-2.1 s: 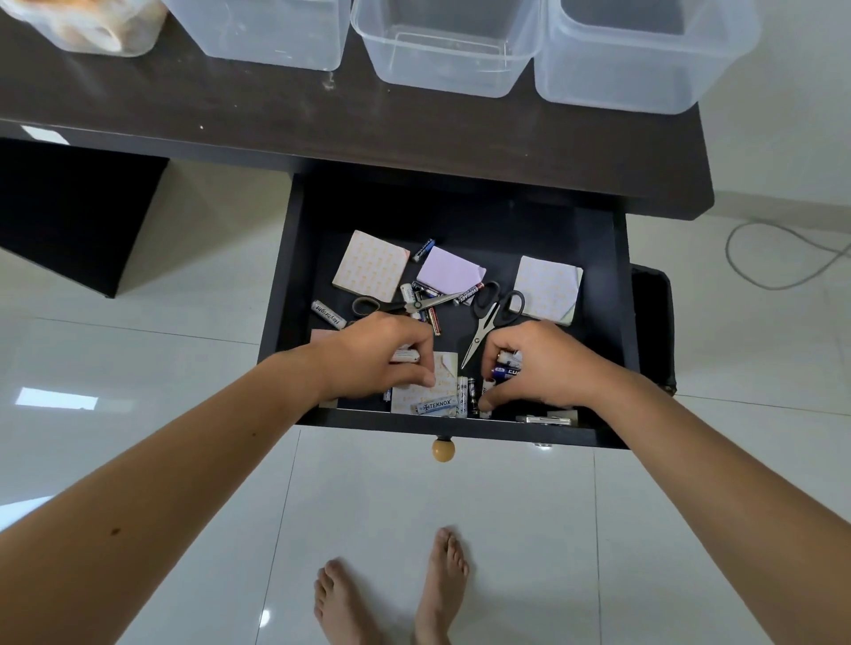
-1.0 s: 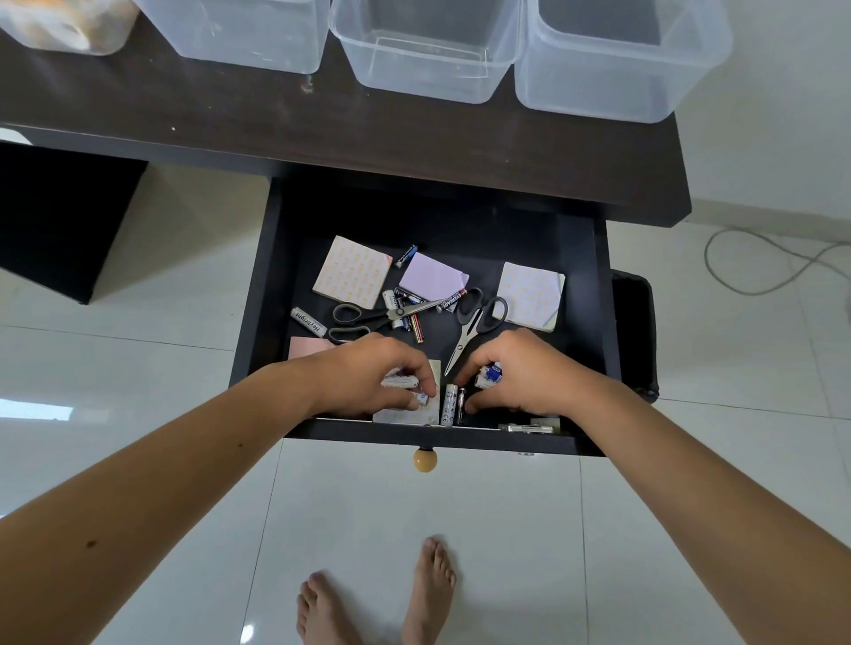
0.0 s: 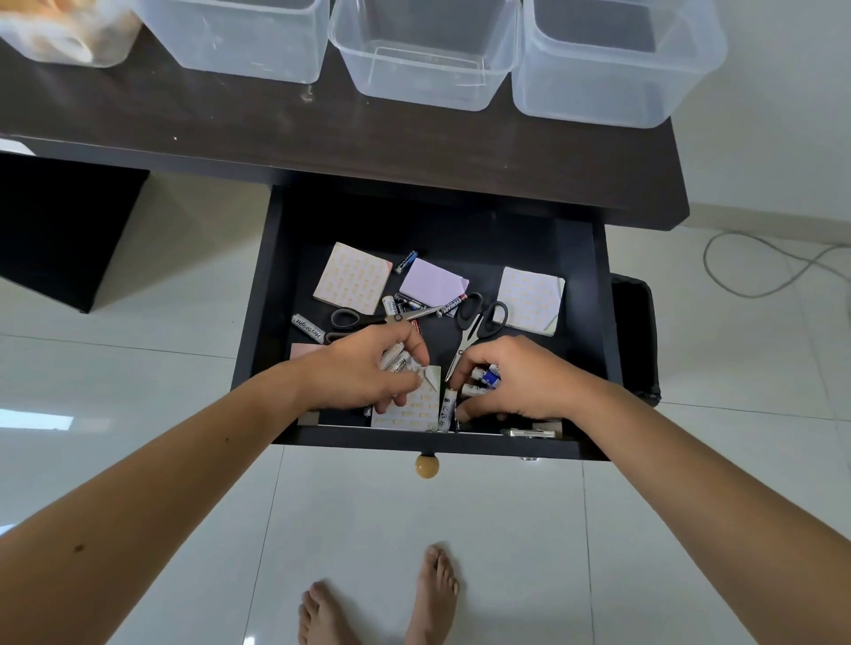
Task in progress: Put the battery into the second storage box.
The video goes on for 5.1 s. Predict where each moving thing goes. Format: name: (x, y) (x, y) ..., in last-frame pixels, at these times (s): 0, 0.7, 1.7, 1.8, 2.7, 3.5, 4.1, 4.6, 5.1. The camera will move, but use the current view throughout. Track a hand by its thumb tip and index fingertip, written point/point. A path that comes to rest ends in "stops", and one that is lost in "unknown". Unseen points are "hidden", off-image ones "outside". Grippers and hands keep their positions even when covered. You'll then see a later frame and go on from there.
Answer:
bunch of white batteries: (399, 359) (414, 389) (383, 338) (371, 330) (353, 344) (352, 329) (322, 289) (326, 291) (343, 300)
bunch of mixed batteries: (484, 379) (483, 379) (489, 363) (490, 350) (454, 324) (456, 302) (462, 313) (436, 308) (465, 306)
left hand: (418, 378)/(422, 367) (427, 413)/(447, 387) (401, 316)/(416, 324) (389, 304)/(411, 314) (376, 366)/(385, 331) (381, 327)/(380, 326) (352, 276)/(366, 270) (360, 280)/(364, 294) (382, 309)/(385, 298)
right hand: (455, 416)/(454, 389) (457, 416)/(455, 390) (461, 383)/(458, 371) (461, 369)/(446, 343) (427, 334)/(432, 331) (428, 312)/(423, 298) (430, 325)/(428, 318) (415, 313)/(417, 303) (431, 316)/(411, 285)

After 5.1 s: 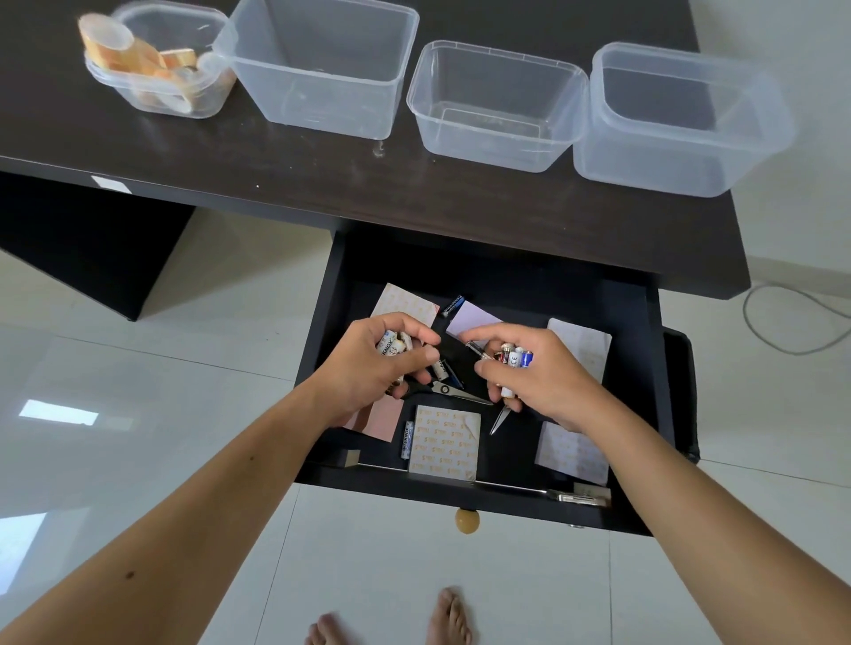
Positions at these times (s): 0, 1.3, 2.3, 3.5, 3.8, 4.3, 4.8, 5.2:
bunch of white batteries: (394, 343) (412, 375) (398, 340) (363, 341) (306, 353) (270, 369) (272, 369) (312, 363)
bunch of mixed batteries: (513, 358) (506, 352) (470, 307) (486, 373) (445, 397) (430, 422) (444, 396) (486, 372)
left hand: (432, 355)/(434, 344) (433, 386)/(432, 374) (435, 331)/(429, 346) (410, 351)/(411, 341) (356, 367)/(356, 351) (322, 377)/(320, 361) (321, 377)/(318, 361) (363, 389)/(343, 379)
right hand: (477, 364)/(461, 333) (466, 359)/(462, 350) (450, 319)/(450, 311) (451, 377)/(446, 373) (422, 420)/(401, 406) (414, 440)/(394, 438) (407, 410)/(414, 408) (448, 381)/(440, 375)

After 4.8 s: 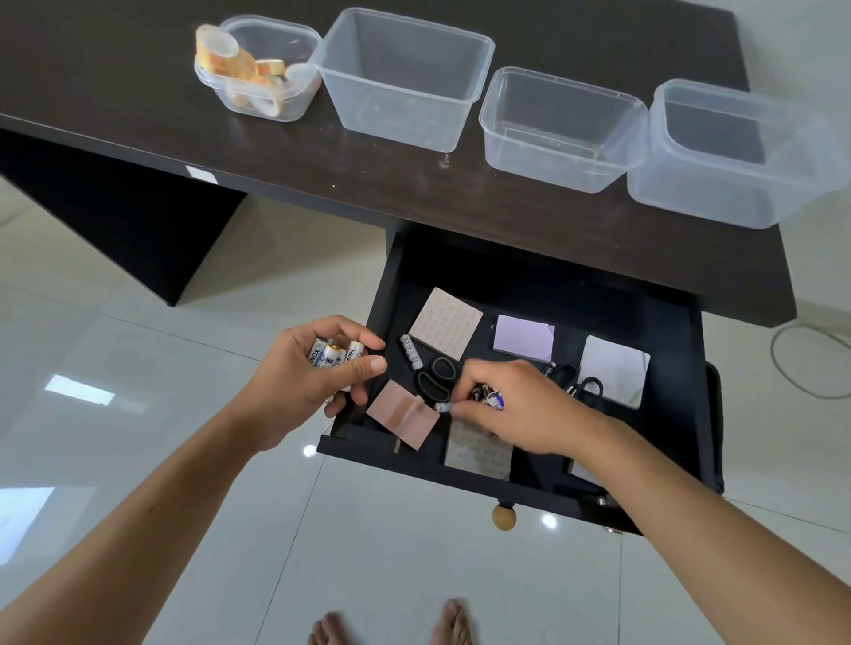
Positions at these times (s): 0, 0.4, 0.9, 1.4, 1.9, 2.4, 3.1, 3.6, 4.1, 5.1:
bunch of white batteries: (335, 354) (374, 352) (408, 342) (415, 338) (421, 331) (432, 318) (430, 300) (422, 308) (326, 196) (389, 112)
bunch of mixed batteries: (488, 396) (531, 377) (590, 387) (571, 376) (557, 377) (557, 380) (543, 384) (515, 389) (460, 199) (462, 39)
left hand: (380, 366)/(376, 352) (418, 380)/(401, 369) (404, 375)/(431, 351) (407, 369)/(424, 346) (428, 373)/(436, 348) (455, 365)/(452, 336) (474, 326)/(485, 301) (458, 331)/(472, 304) (358, 176)/(368, 152) (404, 11)/outside
right hand: (452, 407)/(459, 406) (493, 383)/(486, 376) (557, 394)/(553, 382) (546, 387)/(553, 358) (535, 391)/(552, 353) (533, 389)/(553, 375) (521, 391)/(525, 370) (497, 391)/(506, 394) (409, 184)/(411, 186) (424, 3)/outside

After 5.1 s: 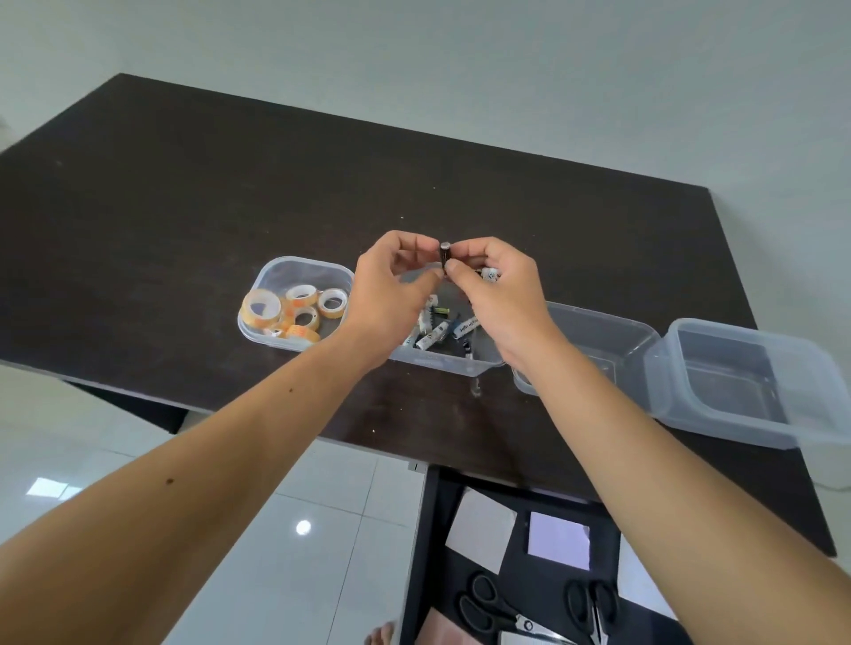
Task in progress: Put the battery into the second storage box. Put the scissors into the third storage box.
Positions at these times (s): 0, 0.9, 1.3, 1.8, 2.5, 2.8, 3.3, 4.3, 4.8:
bunch of mixed batteries: (484, 274) (440, 324) stops
black-handled scissors: (515, 621) (515, 621) (515, 621) (505, 614) (506, 612) (508, 606) (521, 583) (536, 463) (567, 354)
black-handled scissors: (594, 621) (594, 621) (594, 621) (586, 621) (595, 606) (605, 592) (638, 602) (591, 354) (566, 369)
left hand: (437, 275)/(435, 253) (510, 480)/(506, 467) (526, 640)/(546, 607) outside/(512, 578) (503, 632)/(510, 597) (506, 625)/(518, 606) (524, 594)/(529, 542) (537, 480)/(521, 429) (557, 368)/(557, 327)
right hand: (454, 266)/(448, 253) (592, 487)/(593, 472) outside/(619, 622) outside/(593, 580) (601, 642)/(606, 591) (614, 626)/(617, 565) outside/(651, 580) (584, 380)/(582, 319) (709, 332)/(701, 319)

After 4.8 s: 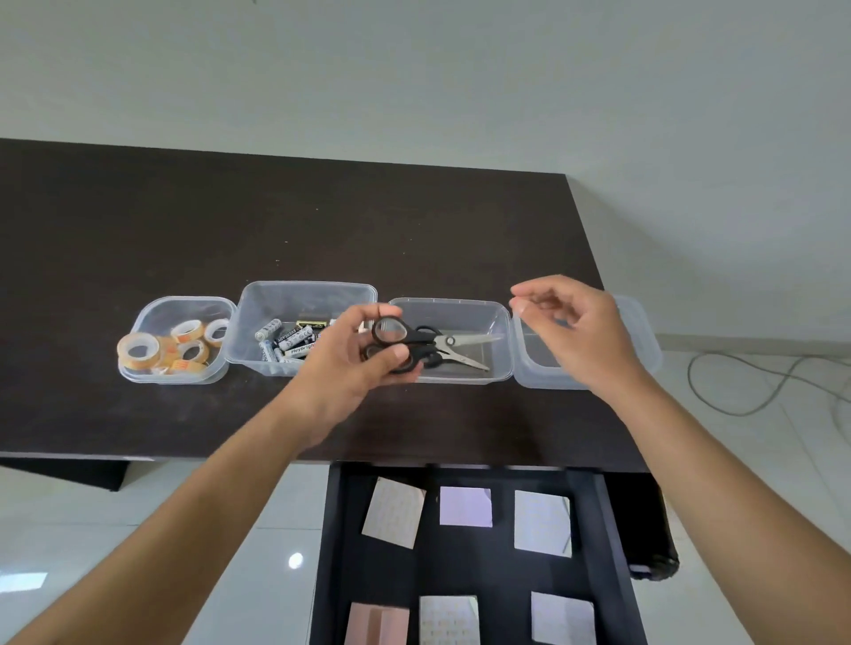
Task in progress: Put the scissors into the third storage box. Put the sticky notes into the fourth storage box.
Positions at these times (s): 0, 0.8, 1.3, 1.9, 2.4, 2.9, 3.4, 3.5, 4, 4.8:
pale green patterned sticky note pad: (449, 621) (449, 621) (449, 621) (448, 629) (441, 592) (433, 565) (441, 568) (438, 563) (413, 628) (416, 619)
white patterned sticky note pad: (543, 523) (543, 523) (543, 523) (532, 525) (523, 537) (501, 571) (458, 559) (451, 557) (419, 625) (421, 618)
pink patterned sticky note pad: (394, 512) (394, 512) (394, 512) (394, 512) (394, 512) (394, 512) (394, 512) (394, 512) (394, 512) (411, 515)
left hand: (400, 356)/(400, 322) (433, 372)/(431, 336) (453, 612)/(457, 563) outside/(456, 598) (443, 590)/(454, 568) (433, 563)/(437, 535) (444, 574)/(440, 511) (446, 592)/(442, 519) outside/(407, 585) outside/(412, 579)
right hand: (520, 304)/(513, 295) (526, 379)/(523, 363) (529, 560)/(525, 536) (524, 556)/(513, 501) (512, 574)/(510, 510) (503, 555)/(489, 528) (468, 569)/(458, 523) (463, 567)/(457, 524) (437, 542)/(436, 517) (423, 523)/(429, 501)

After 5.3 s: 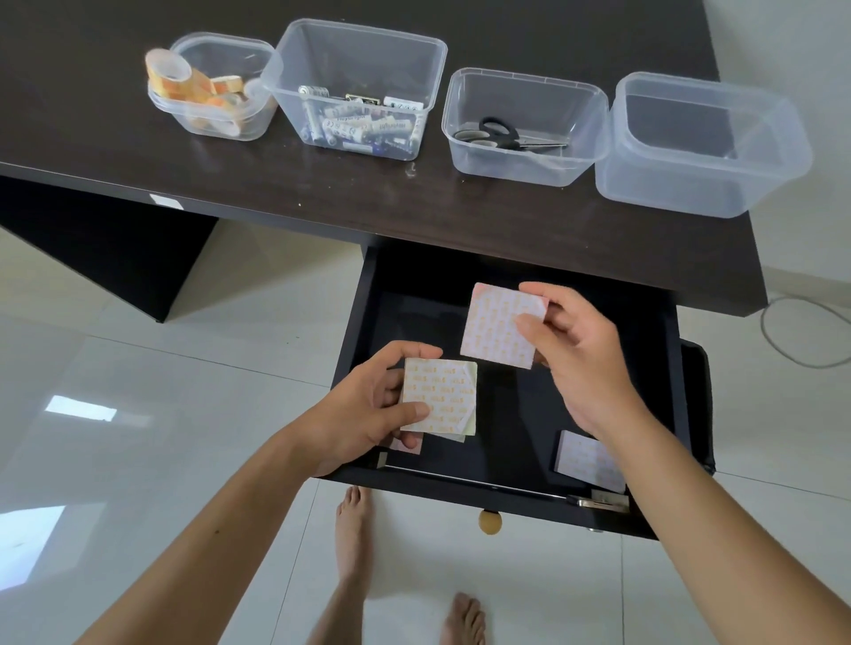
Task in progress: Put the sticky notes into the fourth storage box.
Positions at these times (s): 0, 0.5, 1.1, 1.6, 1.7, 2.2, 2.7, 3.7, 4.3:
pale green patterned sticky note pad: (433, 403) (431, 386) (425, 388) (424, 390) (423, 390) (424, 390) (429, 399) (427, 414) (425, 408)
white patterned sticky note pad: (440, 396) (439, 380) (430, 382) (429, 383) (428, 383) (430, 382) (434, 394) (437, 409) (437, 403)
pink patterned sticky note pad: (504, 326) (454, 363) (439, 373) (434, 375) (433, 375) (436, 374) (442, 395) (444, 420) (443, 416)
plain purple sticky note pad: (504, 334) (504, 334) (504, 334) (504, 334) (505, 342) (504, 338) (450, 366) (450, 395) (431, 395)
lilac patterned sticky note pad: (589, 461) (589, 461) (589, 461) (589, 461) (589, 461) (589, 461) (589, 461) (541, 416) (473, 375)
left hand: (427, 415)/(438, 359) (431, 412)/(427, 318) (425, 400)/(423, 331) (421, 399)/(421, 340) (420, 400)/(420, 341) (425, 399)/(423, 337) (422, 396)/(427, 336) (430, 415)/(445, 358) (430, 414)/(443, 344)
right hand: (522, 322)/(522, 290) (468, 356)/(469, 329) (467, 361)/(452, 329) (505, 355)/(513, 313) (508, 362)/(523, 310) (508, 373)/(516, 318) (479, 399)/(483, 328) (544, 401)/(529, 388) (466, 360)/(467, 343)

